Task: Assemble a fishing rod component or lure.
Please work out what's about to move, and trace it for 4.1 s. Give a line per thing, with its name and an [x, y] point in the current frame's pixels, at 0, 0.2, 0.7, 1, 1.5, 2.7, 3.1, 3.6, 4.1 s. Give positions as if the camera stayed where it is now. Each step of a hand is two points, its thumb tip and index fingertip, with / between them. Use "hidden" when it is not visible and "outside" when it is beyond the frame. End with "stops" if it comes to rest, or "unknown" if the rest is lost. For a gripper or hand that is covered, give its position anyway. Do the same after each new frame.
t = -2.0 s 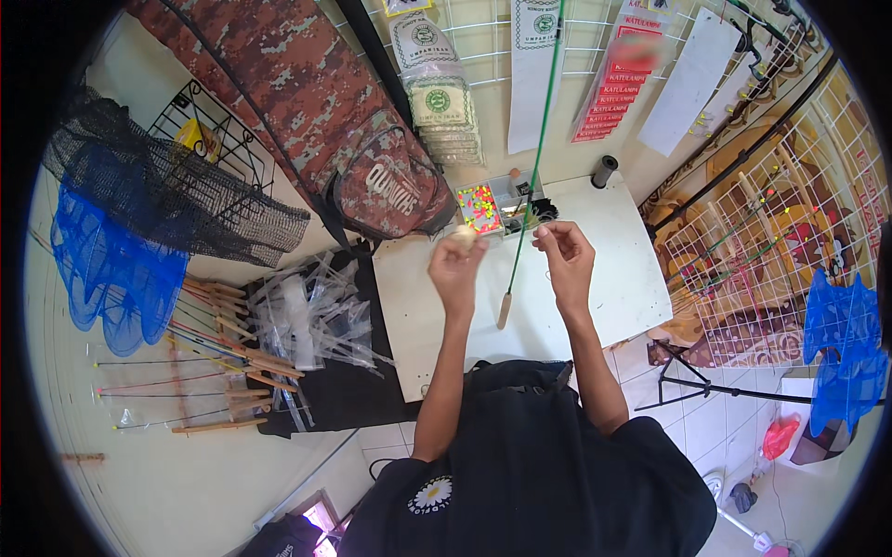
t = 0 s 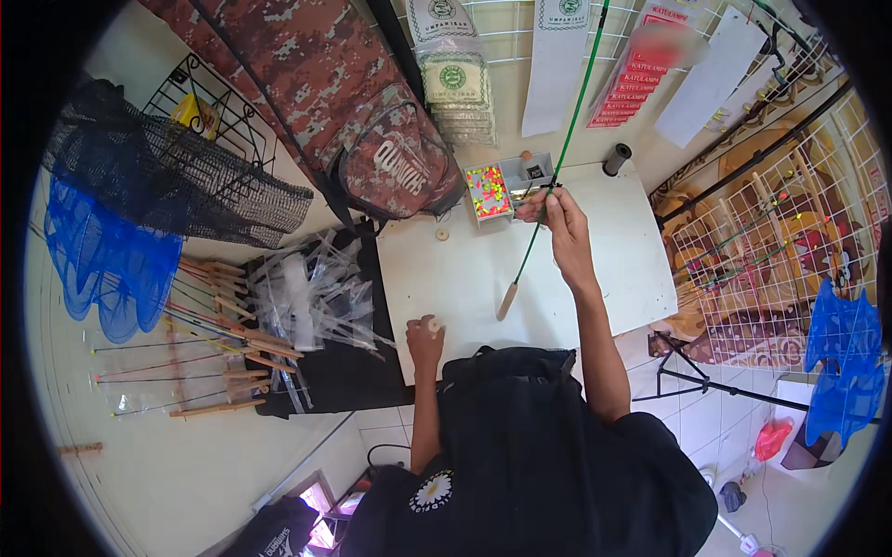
green fishing rod with wooden handle: [562, 160] [564, 159] [564, 162] [562, 165] [559, 169] [561, 171] [563, 173] [562, 175] [561, 185]
left hand: [443, 329]/[430, 316] [449, 297]/[437, 280] [527, 230]/[519, 213] [517, 237]/[516, 235] [503, 254]/[501, 254] [393, 315]/[397, 318] [378, 327]/[377, 331] [370, 326]/[368, 328] [447, 328]/[438, 314]
right hand: [550, 194]/[532, 203] [553, 196]/[534, 206] [552, 200]/[537, 209] [549, 202]/[535, 210] [548, 201]/[533, 210] [552, 201]/[537, 212] [554, 201]/[538, 211] [554, 203]/[539, 206] [547, 216]/[537, 211]

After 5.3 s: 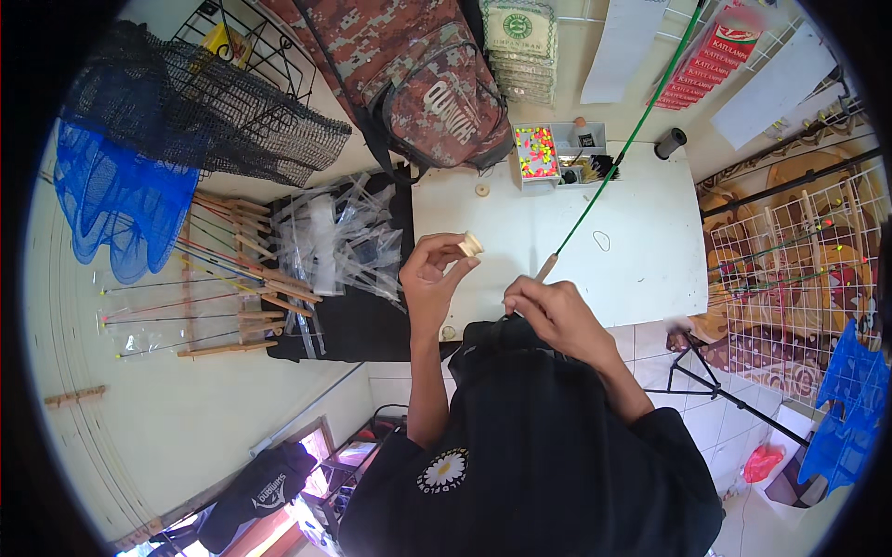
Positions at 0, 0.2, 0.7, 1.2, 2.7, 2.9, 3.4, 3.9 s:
cream thread spool: [470, 245] [485, 260] [518, 276] [518, 285] [498, 302] [486, 280] [482, 260] [489, 239]
left hand: [476, 263]/[463, 239] [487, 276]/[478, 246] [515, 287]/[515, 260] [513, 294]/[515, 270] [483, 299]/[486, 277] [483, 293]/[482, 269] [482, 276]/[475, 248] [492, 252]/[484, 230]
right hand: [515, 298]/[512, 299] [516, 301]/[513, 300] [540, 279]/[540, 274] [542, 285]/[542, 284] [502, 321]/[510, 313] [517, 304]/[525, 296] [502, 313]/[509, 308] [519, 265]/[519, 257]

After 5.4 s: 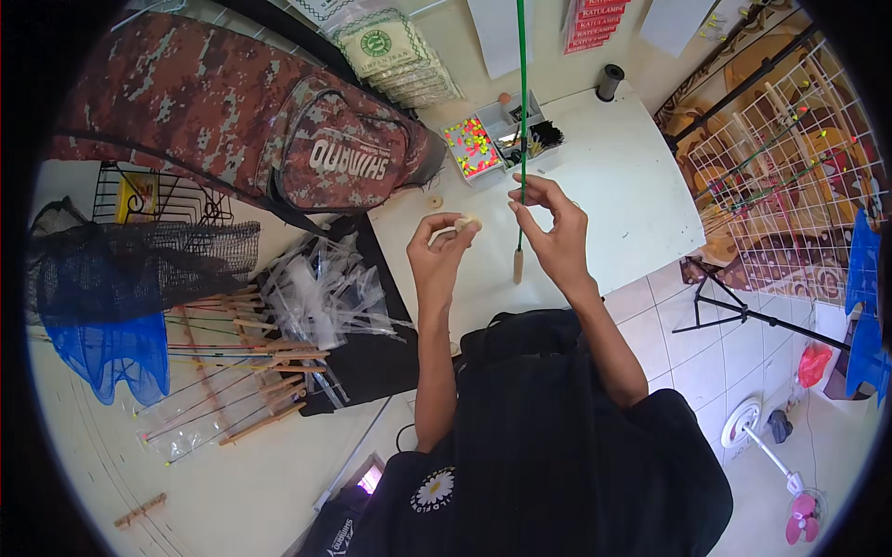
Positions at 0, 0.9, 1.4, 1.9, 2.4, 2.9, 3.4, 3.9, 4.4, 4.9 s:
green fishing rod with wooden handle: [524, 128] [511, 134] [510, 140] [509, 146] [501, 148] [504, 135] [498, 131] [498, 132] [489, 134] [487, 140]
cream thread spool: [468, 226] [455, 166] [457, 177] [464, 189] [474, 194] [486, 202] [479, 206] [489, 214] [523, 213] [541, 222]
left hand: [476, 228]/[462, 219] [446, 178]/[441, 165] [446, 191]/[440, 171] [456, 199]/[449, 177] [473, 205]/[473, 188] [480, 212]/[476, 199] [485, 218]/[483, 204] [487, 222]/[484, 215] [468, 205]/[469, 204] [459, 197]/[461, 194]
right hand: [516, 206]/[521, 177] [513, 212]/[512, 191] [515, 219]/[509, 193] [509, 228]/[501, 201] [501, 225]/[501, 194] [506, 215]/[505, 204] [503, 230]/[494, 215] [496, 229]/[498, 198] [516, 225]/[538, 209] [535, 229]/[552, 219]

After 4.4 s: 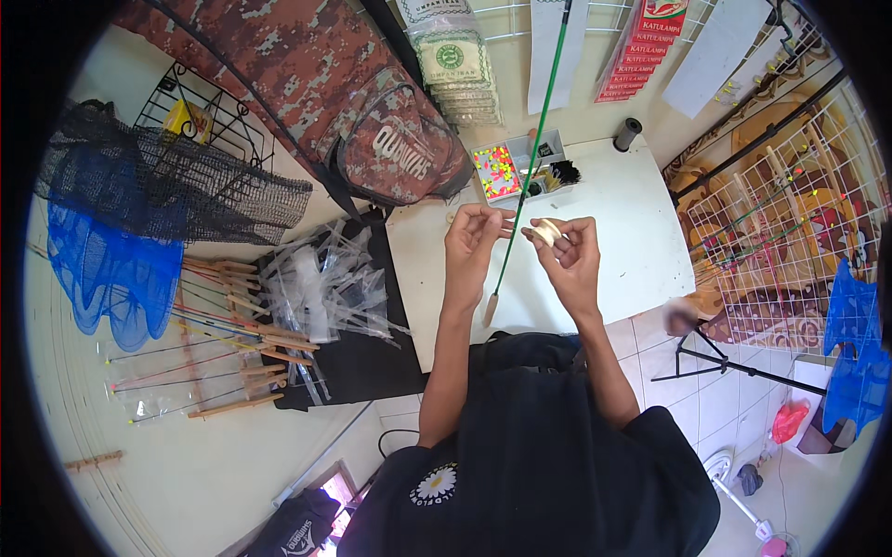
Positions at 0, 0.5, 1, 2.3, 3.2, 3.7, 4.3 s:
green fishing rod with wooden handle: [534, 156] [530, 161] [533, 169] [529, 177] [539, 144] [535, 141] [551, 134]
cream thread spool: [545, 233] [559, 243] [571, 242] [567, 202] [544, 204] [534, 214] [545, 213]
left hand: [499, 216]/[500, 216] [492, 208]/[493, 207] [494, 207]/[495, 208] [507, 202]/[505, 201] [523, 210]/[522, 205] [518, 214]/[535, 203] [523, 215]/[543, 209]
right hand: [537, 242]/[558, 231] [554, 249]/[569, 242] [575, 240]/[573, 231] [586, 200]/[562, 196] [548, 202]/[545, 190] [531, 219]/[527, 195] [545, 212]/[534, 202]

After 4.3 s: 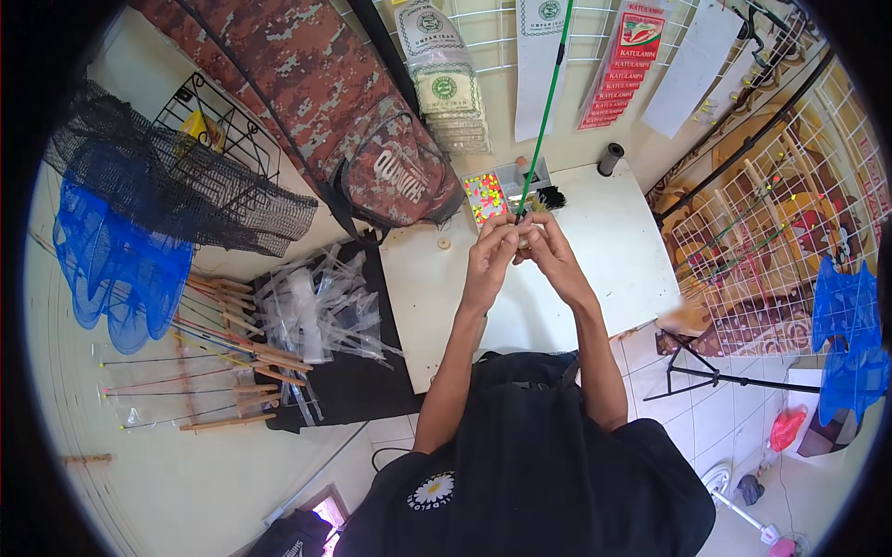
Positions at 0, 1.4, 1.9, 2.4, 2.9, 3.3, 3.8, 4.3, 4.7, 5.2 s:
green fishing rod with wooden handle: [535, 159] [509, 170] [506, 177] [504, 182] [520, 183] [518, 188] [514, 194] [510, 201] stops
cream thread spool: [531, 233] [531, 338] [559, 295] [716, 254] [567, 268] [536, 277] [548, 267] [553, 267] [558, 280] [559, 292]
left hand: [511, 235]/[529, 229] [471, 230]/[500, 220] [446, 227]/[491, 216] [443, 230]/[486, 214] [452, 239]/[503, 223] [456, 245]/[501, 229] [489, 250]/[498, 244] [482, 249]/[490, 252] [481, 254]/[488, 255] [510, 265]/[497, 257]
right hand: [531, 232]/[521, 223] [511, 284]/[519, 250] [554, 295]/[553, 285] [729, 261]/[716, 241] [544, 260]/[549, 247] [505, 269]/[507, 261] [529, 247]/[525, 246] [535, 248]/[532, 248] [536, 264]/[538, 261] [540, 274]/[541, 265]

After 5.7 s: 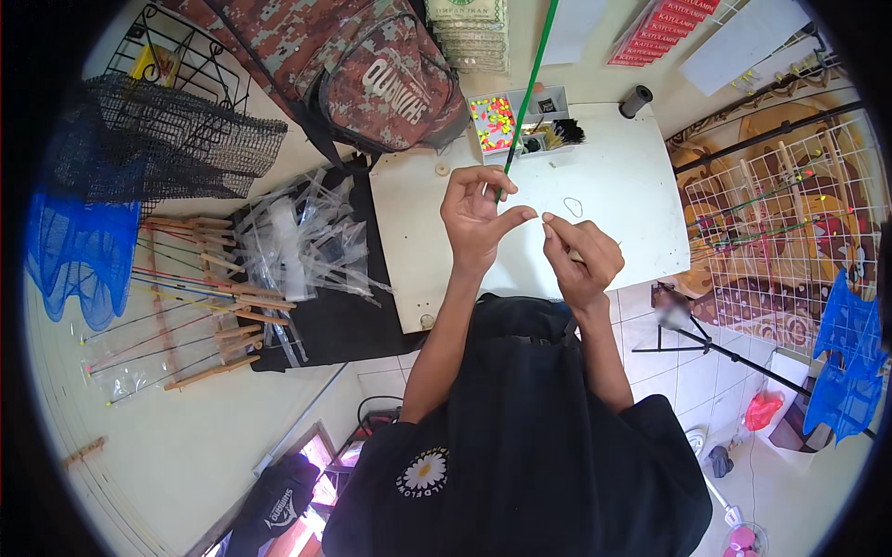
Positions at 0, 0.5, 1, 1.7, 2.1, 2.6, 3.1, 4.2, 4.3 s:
left hand: [535, 217]/[494, 178] [516, 199]/[504, 185] stops
right hand: [547, 227]/[550, 216] [545, 229]/[547, 218] [552, 227]/[554, 217] [546, 225]/[547, 216] [538, 223]/[540, 212] [529, 218]/[533, 208] [536, 222]/[539, 215] [528, 215]/[530, 203] [527, 213]/[528, 202]

